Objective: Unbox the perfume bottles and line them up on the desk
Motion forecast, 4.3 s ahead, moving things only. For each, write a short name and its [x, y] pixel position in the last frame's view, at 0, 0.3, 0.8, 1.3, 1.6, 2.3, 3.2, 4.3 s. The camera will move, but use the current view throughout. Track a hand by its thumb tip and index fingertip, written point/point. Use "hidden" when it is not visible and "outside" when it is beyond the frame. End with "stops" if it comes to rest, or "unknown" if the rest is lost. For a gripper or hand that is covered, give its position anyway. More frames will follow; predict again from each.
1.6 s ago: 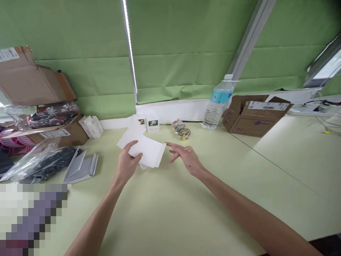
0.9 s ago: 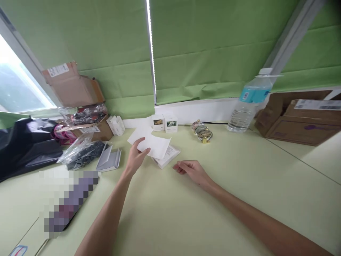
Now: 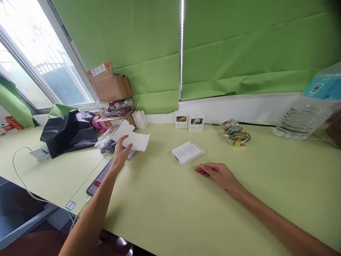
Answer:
white folded cardboard insert: [132, 138] [125, 137] [119, 136] [125, 145] [128, 149] stops
white perfume box with printed text: [188, 153] [188, 153] [188, 153] [188, 153] [188, 153] [188, 153] [189, 152] [144, 122]
left hand: [133, 145]/[128, 137] [122, 144]/[122, 135] [113, 141]/[116, 134] [121, 146]/[123, 139] [119, 144]/[122, 143] [123, 145]/[122, 144] [189, 156]/[182, 150] [149, 127]/[145, 127]

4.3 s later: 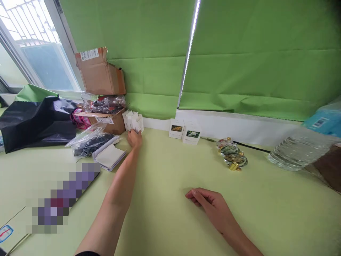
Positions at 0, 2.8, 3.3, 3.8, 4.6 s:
right hand: [193, 191]/[188, 200] [195, 191]/[189, 200] [196, 192]/[190, 202] [194, 192]/[188, 200] [201, 142]/[204, 128]

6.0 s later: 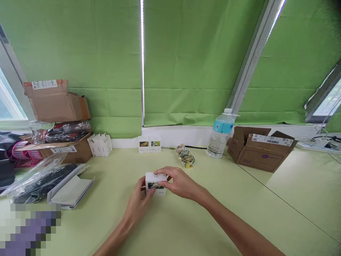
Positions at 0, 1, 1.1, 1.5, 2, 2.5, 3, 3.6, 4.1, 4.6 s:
white perfume box with dark green flower picture: [156, 185] [160, 180] stops
left hand: [155, 188]/[153, 178] [159, 183]/[157, 176] [159, 184]/[157, 177] [158, 186]/[158, 179] [158, 187]/[158, 179] [158, 188]/[159, 180] [158, 189]/[159, 181] [159, 187]/[159, 182] [155, 187]/[154, 173] [156, 187]/[153, 172]
right hand: [161, 183]/[154, 176] [165, 178]/[163, 169] [164, 177]/[162, 167] [165, 178]/[162, 170] [165, 177]/[160, 171] [166, 182]/[165, 175] [167, 182]/[168, 177] [166, 197]/[168, 192] [167, 177]/[169, 181] [164, 170]/[167, 170]

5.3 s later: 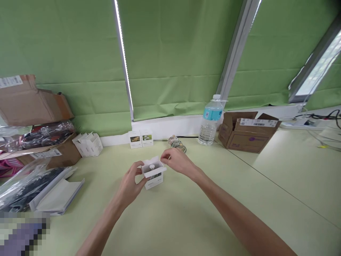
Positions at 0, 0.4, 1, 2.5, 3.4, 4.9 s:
white perfume box with dark green flower picture: [153, 175] [153, 176] [151, 175] [150, 175] [149, 175] [137, 172]
round glass perfume bottle: [152, 169] [152, 168] hidden hidden [159, 174] [162, 176]
left hand: [147, 176]/[145, 167] [146, 177]/[141, 166] [144, 183]/[145, 173] [144, 184]/[144, 172] [153, 187]/[149, 169] [149, 178]/[142, 164]
right hand: [163, 159]/[162, 162] [162, 164]/[161, 172] [153, 169]/[158, 177] [157, 180]/[151, 181] [154, 180]/[154, 182] [166, 172]/[168, 173]

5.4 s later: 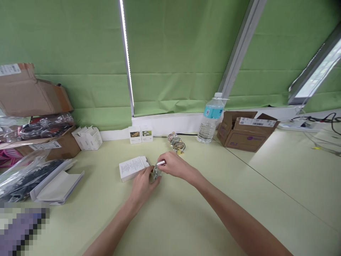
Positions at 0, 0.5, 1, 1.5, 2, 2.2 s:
right hand: [163, 166]/[166, 171] [165, 167]/[163, 168] [168, 179]/[167, 180] [169, 178]/[168, 177] [168, 182]/[170, 180] [167, 169]/[167, 166]

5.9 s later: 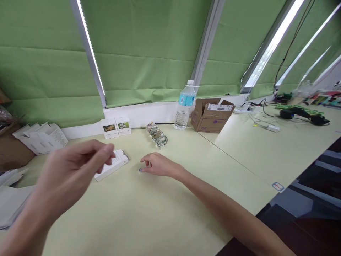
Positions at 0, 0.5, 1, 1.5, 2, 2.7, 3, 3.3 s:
small clear perfume cap: [140, 170] [149, 157] [168, 146] [169, 143] [167, 146] stops
left hand: [99, 156]/[103, 161] [136, 168]/[133, 175] [133, 167]/[130, 176] stops
right hand: [143, 171]/[141, 165] [150, 159]/[149, 161] [169, 145]/[169, 147] [171, 146]/[168, 145] [168, 147]/[166, 147] [168, 149]/[165, 148] [169, 148]/[167, 148] [169, 149]/[167, 151]

